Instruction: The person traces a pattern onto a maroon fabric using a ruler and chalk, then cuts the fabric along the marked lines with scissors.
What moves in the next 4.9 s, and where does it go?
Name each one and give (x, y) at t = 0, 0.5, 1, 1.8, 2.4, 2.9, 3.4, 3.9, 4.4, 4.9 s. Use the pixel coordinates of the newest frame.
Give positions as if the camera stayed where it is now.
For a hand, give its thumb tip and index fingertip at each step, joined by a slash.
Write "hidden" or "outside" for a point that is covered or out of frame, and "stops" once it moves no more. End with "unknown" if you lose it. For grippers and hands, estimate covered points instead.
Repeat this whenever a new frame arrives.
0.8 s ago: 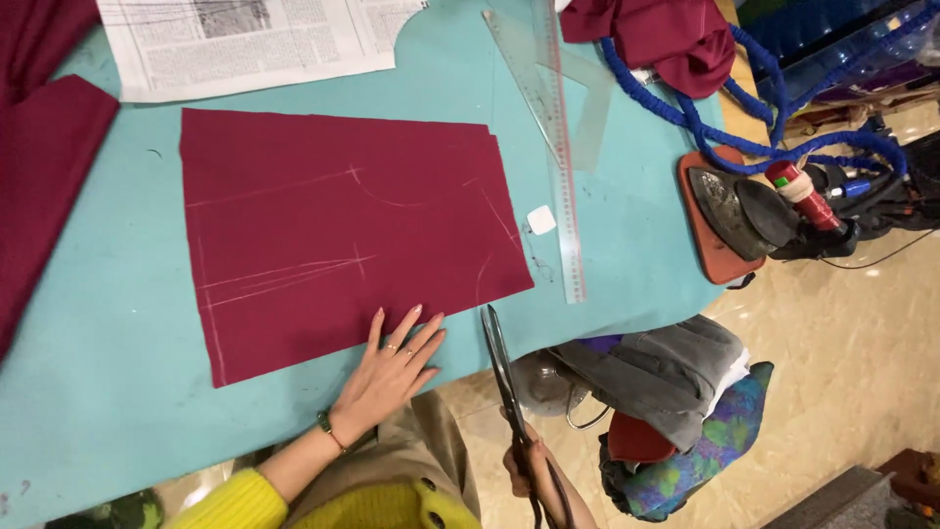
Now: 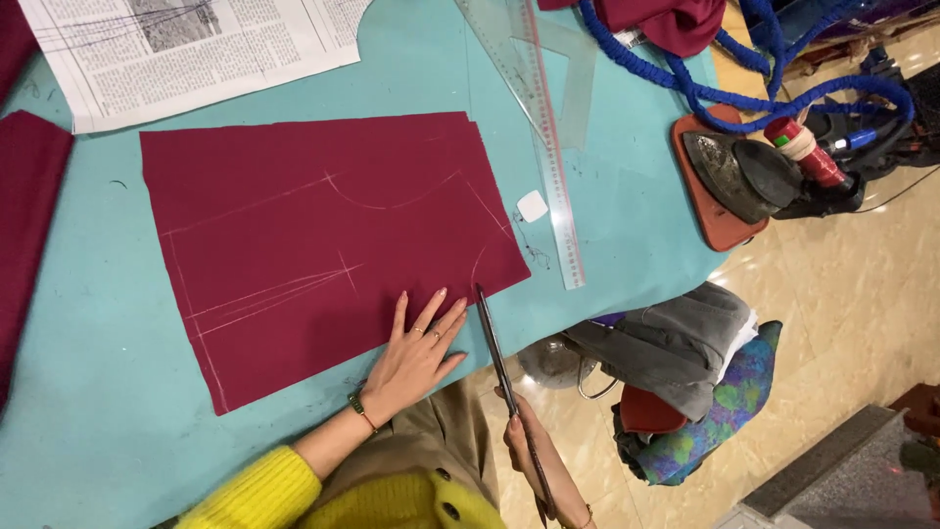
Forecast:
large dark tailor's scissors: (511, 403) (501, 403) (492, 399) (468, 386) (448, 373) (435, 354) (432, 344) (431, 322) (435, 314) (436, 305)
left hand: (467, 355)/(467, 309) (466, 353)/(467, 307) (466, 355)/(465, 305) (458, 351)/(461, 305) (445, 339)/(452, 298) (435, 333)/(446, 294) (430, 324)/(444, 291) (426, 314)/(441, 284) (422, 307)/(441, 282) (407, 291)/(435, 281)
right hand: (509, 410)/(491, 389) (504, 407)/(473, 396) (491, 399)/(461, 398) (469, 387)/(438, 402) (451, 372)/(416, 392) (437, 356)/(399, 372) (436, 345)/(411, 380) (429, 319)/(401, 351) (433, 309)/(401, 330) (439, 301)/(394, 326)

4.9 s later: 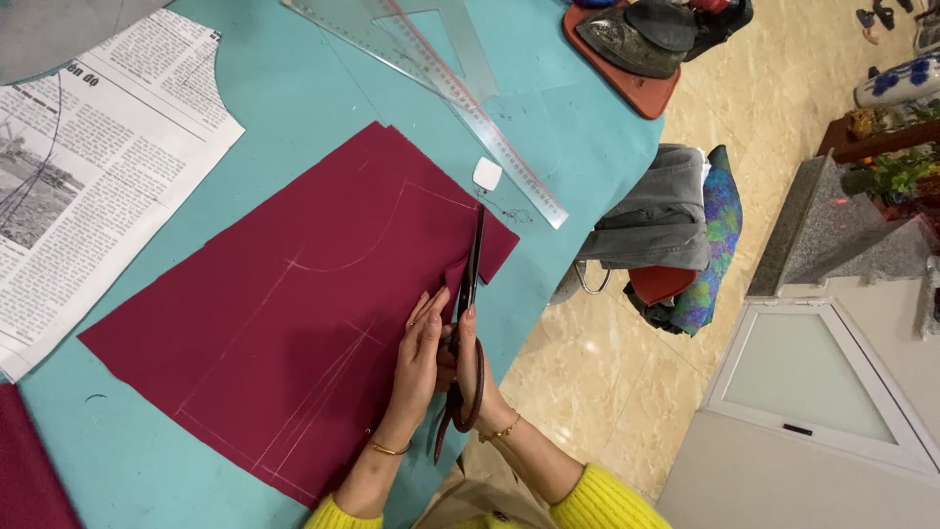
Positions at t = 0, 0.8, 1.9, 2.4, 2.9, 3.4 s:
large dark tailor's scissors: (466, 313) (463, 310) (564, 235) (542, 227) (539, 220) (527, 213)
left hand: (435, 318)/(448, 291) (442, 318)/(449, 291) (491, 269)/(464, 247) (465, 257)/(430, 239) stops
right hand: (466, 308)/(441, 353) (475, 302)/(440, 331) (578, 243)/(544, 249) (576, 207)/(539, 223) (555, 229)/(536, 245) (537, 221)/(539, 246)

